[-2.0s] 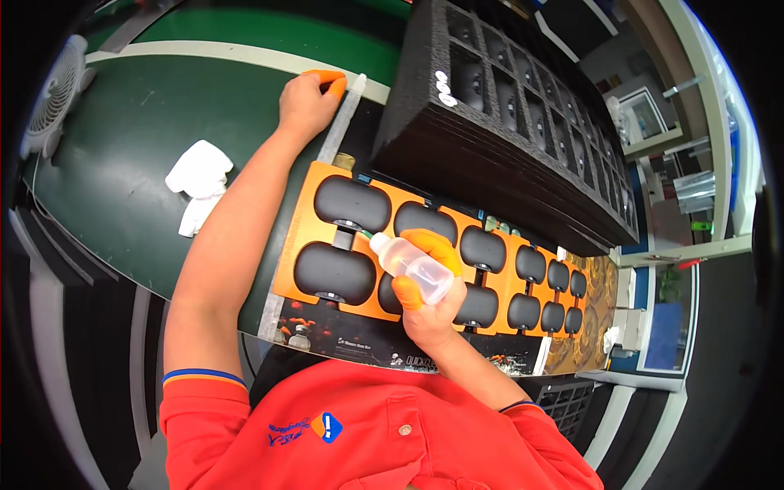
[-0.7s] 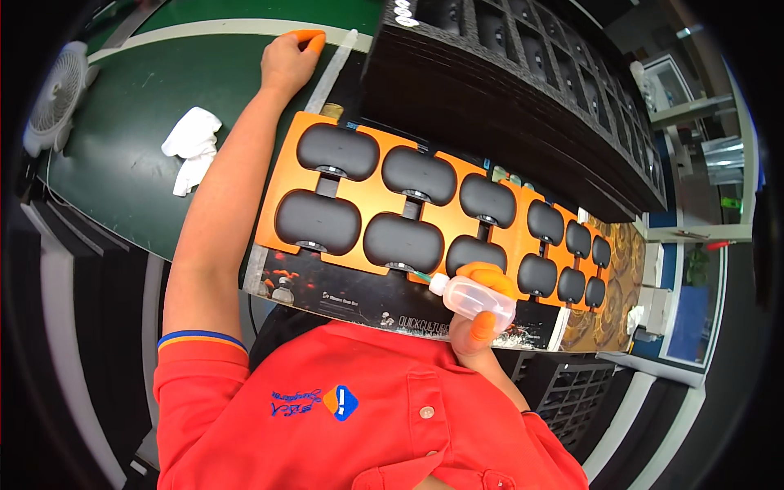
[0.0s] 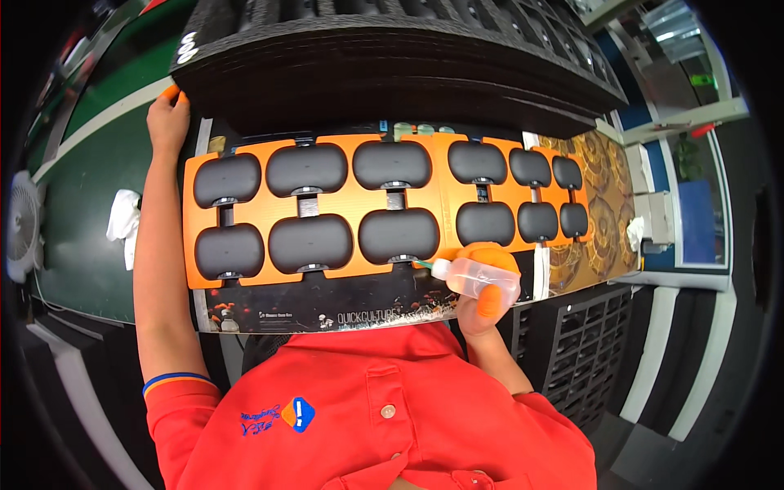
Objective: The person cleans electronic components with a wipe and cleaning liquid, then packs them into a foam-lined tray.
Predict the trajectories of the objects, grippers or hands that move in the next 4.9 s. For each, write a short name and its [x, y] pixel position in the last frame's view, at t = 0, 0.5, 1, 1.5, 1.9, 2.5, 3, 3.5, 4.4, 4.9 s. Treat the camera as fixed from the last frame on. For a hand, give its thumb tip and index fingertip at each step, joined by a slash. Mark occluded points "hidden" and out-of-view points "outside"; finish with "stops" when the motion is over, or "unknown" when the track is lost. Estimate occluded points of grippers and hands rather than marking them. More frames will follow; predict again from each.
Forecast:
clear squeeze bottle with green nozzle: [480, 281] [552, 277] [585, 275] [595, 275] [605, 265] [619, 261] [629, 258] stops
black oval plastic cover: [227, 180] [227, 180] [227, 180] [227, 180] [227, 180] [227, 180] [227, 180] [246, 180] outside hidden
black oval plastic cover: [307, 169] [307, 169] [307, 169] [307, 169] [307, 169] [307, 169] [307, 169] [306, 169] outside hidden
left hand: [183, 93]/[179, 88] [166, 114]/[156, 98] [162, 110]/[153, 97] [158, 112]/[150, 102] [156, 109]/[148, 101] [178, 150]/[194, 134] [214, 83]/[222, 23] [234, 212]/[241, 165] outside outside
right hand: [498, 291]/[477, 261] [575, 282]/[540, 265] [596, 281]/[577, 262] [604, 276]/[592, 261] [615, 267]/[606, 255] [626, 252]/[621, 233] [471, 174]/[467, 132] [332, 193]/[332, 146] outside outside

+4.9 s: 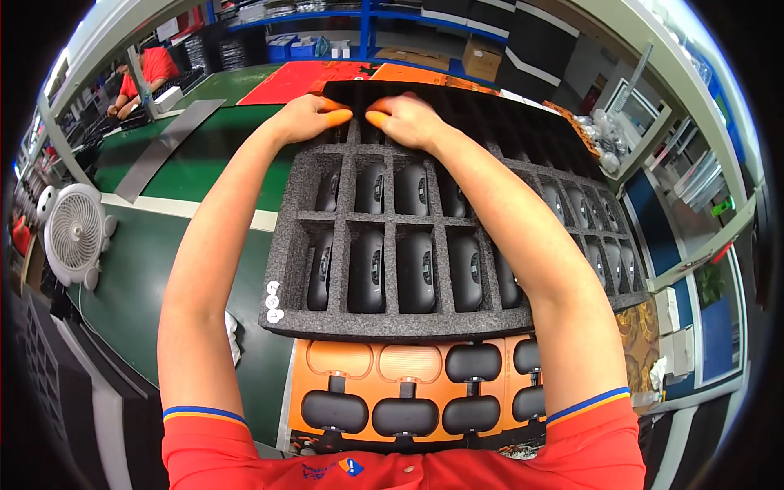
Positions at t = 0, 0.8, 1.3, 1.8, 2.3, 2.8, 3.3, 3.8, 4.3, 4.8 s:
black oval plastic cover: [473, 361] [463, 353] [506, 226] [444, 107] hidden hidden hidden hidden hidden hidden
black oval plastic cover: [334, 410] [345, 405] [406, 216] [393, 100] hidden hidden hidden hidden hidden hidden
black oval plastic cover: [405, 416] [405, 416] [405, 416] [405, 416] [405, 416] [405, 416] [423, 417] [452, 141] hidden hidden
black oval plastic cover: [470, 414] [470, 414] [470, 414] [470, 414] [470, 414] [470, 414] [468, 413] [484, 154] hidden hidden
left hand: [346, 122]/[342, 112] [336, 423]/[360, 383] [428, 277]/[430, 156] [407, 120]/[397, 102] [410, 129]/[401, 106] [373, 342]/[428, 316] [405, 438]/[431, 395] [469, 138]/[454, 108] [468, 148]/[454, 137] [542, 364]/[542, 343]
right hand: [372, 127]/[370, 116] [476, 366]/[477, 336] [508, 270]/[518, 188] [424, 121]/[426, 98] [420, 146]/[427, 113] [486, 440]/[495, 390] [476, 436]/[480, 399] [505, 159]/[485, 132] [490, 143]/[488, 125] [533, 136]/[543, 104]

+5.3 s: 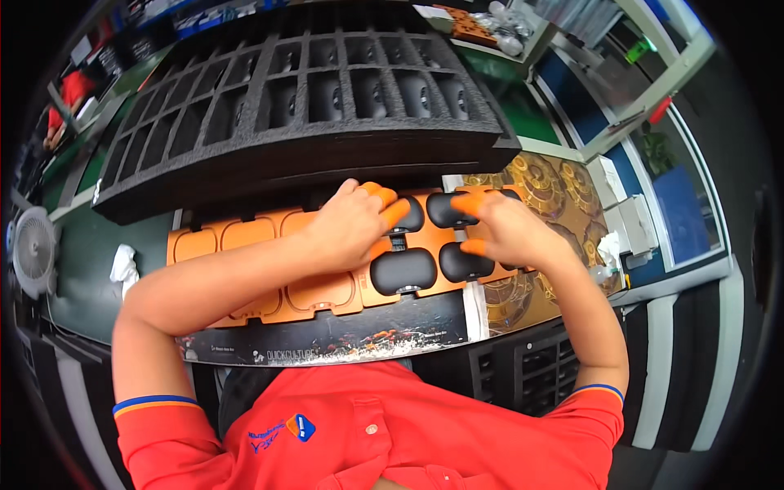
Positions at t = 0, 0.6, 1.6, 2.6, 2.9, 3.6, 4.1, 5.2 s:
black oval plastic cover: [403, 214] [409, 129] hidden hidden hidden hidden hidden hidden
black oval plastic cover: [451, 209] [498, 220] hidden hidden hidden hidden hidden hidden
black oval plastic cover: [403, 271] [403, 271] [403, 271] [421, 278] [433, 54] hidden hidden hidden
black oval plastic cover: [467, 260] [467, 260] [467, 260] [456, 270] [507, 105] hidden hidden hidden
left hand: [382, 239]/[398, 207] [404, 152]/[428, 80] [341, 26]/[334, 25] [401, 298]/[422, 252] [448, 84]/[450, 27] [369, 25]/[377, 24] [364, 63]/[373, 15] [99, 279]/[72, 268]
right hand: [469, 246]/[466, 211] [513, 256]/[490, 179] [350, 18]/[347, 6] [470, 285]/[469, 244] [520, 140]/[514, 77] [378, 26]/[394, 19] [420, 33]/[431, 4] [137, 316]/[126, 280]

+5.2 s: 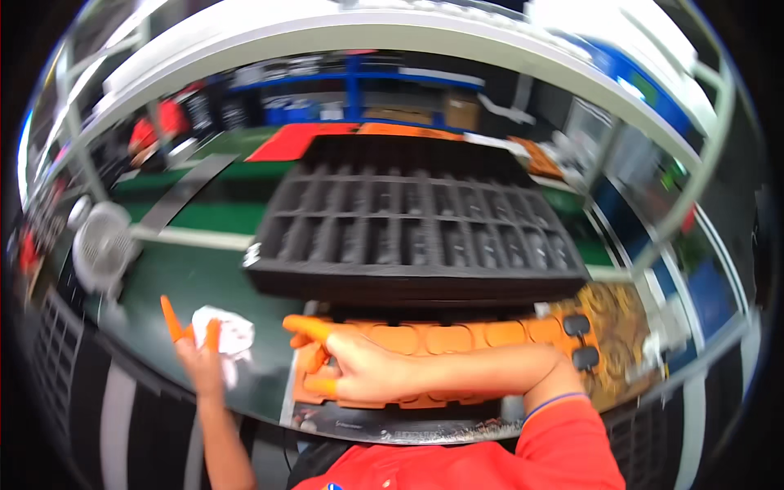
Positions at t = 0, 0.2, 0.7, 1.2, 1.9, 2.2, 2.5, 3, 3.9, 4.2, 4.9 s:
black oval plastic cover: hidden hidden hidden hidden [386, 164] [335, 306] [331, 343] [334, 333] [344, 335] [342, 336] [342, 341]
black oval plastic cover: hidden hidden hidden hidden [396, 164] [350, 314] [344, 346] [384, 330] [397, 340] stops
left hand: [218, 323]/[182, 296] [199, 317]/[188, 285] [427, 200]/[432, 190] [429, 199]/[429, 192] [399, 167]/[385, 157] [322, 296]/[348, 281] [317, 332]/[342, 323] [349, 349]/[354, 315] [339, 356]/[351, 317] [339, 356]/[349, 318] [343, 362]/[341, 330]
right hand: [311, 378]/[293, 343] [467, 282]/[454, 246] [455, 144]/[463, 133] [452, 156]/[457, 152] [417, 189]/[420, 149] [364, 352]/[360, 293] [350, 379]/[349, 335] [415, 347]/[410, 318] [410, 360]/[408, 328] [410, 360]/[409, 327] [461, 166]/[461, 152]

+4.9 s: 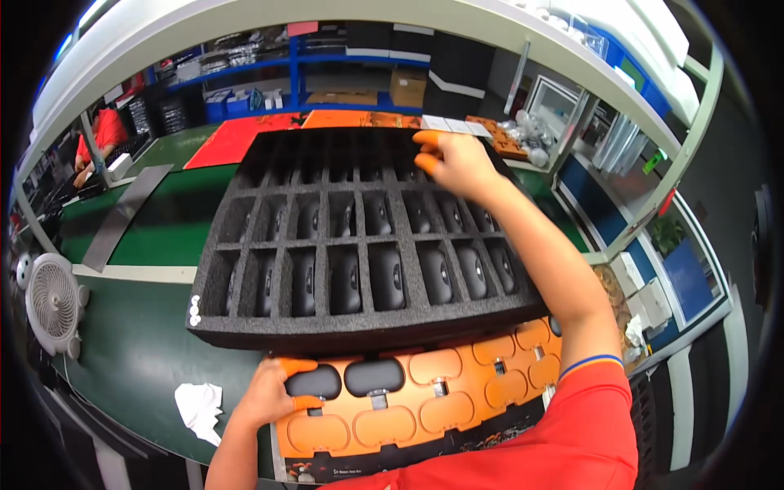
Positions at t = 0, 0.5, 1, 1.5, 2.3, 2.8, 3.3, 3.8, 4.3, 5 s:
black oval plastic cover: hidden hidden [267, 283] [318, 424] [325, 427] [319, 430] stops
black oval plastic cover: hidden hidden hidden hidden [394, 402] [381, 421] stops
black oval plastic cover: hidden hidden hidden hidden hidden hidden hidden hidden [351, 237] [215, 411]
left hand: [320, 402]/[309, 367] [299, 377]/[285, 359] [206, 260]/[291, 242] [337, 460]/[321, 400] [320, 448]/[316, 408] [377, 432]/[374, 403] [372, 425]/[377, 408] [359, 399]/[354, 374] [291, 233]/[376, 237] [203, 415]/[218, 412]
right hand: [422, 161]/[420, 144] [443, 142]/[446, 140] [297, 261]/[262, 251] [449, 146]/[457, 136] [409, 424]/[406, 412] [408, 459]/[402, 447] [507, 351]/[505, 337] [460, 141]/[458, 139] [377, 238]/[360, 220] [492, 111]/[491, 98]

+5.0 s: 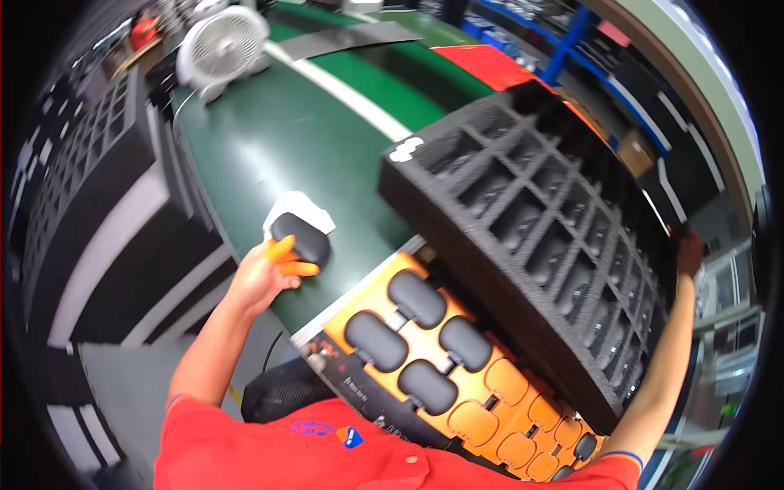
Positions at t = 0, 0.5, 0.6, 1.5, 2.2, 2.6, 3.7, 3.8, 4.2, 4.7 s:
black oval plastic cover: [300, 240] [300, 251] [307, 251] [499, 369] [513, 379] stops
black oval plastic cover: hidden [592, 430] [565, 427] [551, 408] stops
black oval plastic cover: hidden hidden hidden hidden hidden [612, 293] [475, 434] [487, 422] [488, 418] [479, 420]
black oval plastic cover: hidden hidden hidden hidden hidden hidden hidden [668, 249] [605, 432] [516, 437]
left hand: [287, 233]/[300, 243] [290, 270]/[312, 232] [289, 269]/[314, 230] [485, 383]/[507, 357] [468, 396]/[507, 374] [595, 236]/[595, 229] [442, 443]/[472, 419] [452, 433]/[480, 400] [451, 428]/[491, 408] [448, 423]/[484, 411]
right hand: [686, 237]/[692, 226] [571, 450]/[595, 445] [544, 438]/[567, 433] [597, 426]/[617, 414] [666, 247]/[668, 245] [605, 307]/[602, 276] [662, 250]/[668, 248] [677, 256]/[680, 251] [608, 453]/[627, 427] [488, 448]/[508, 447]

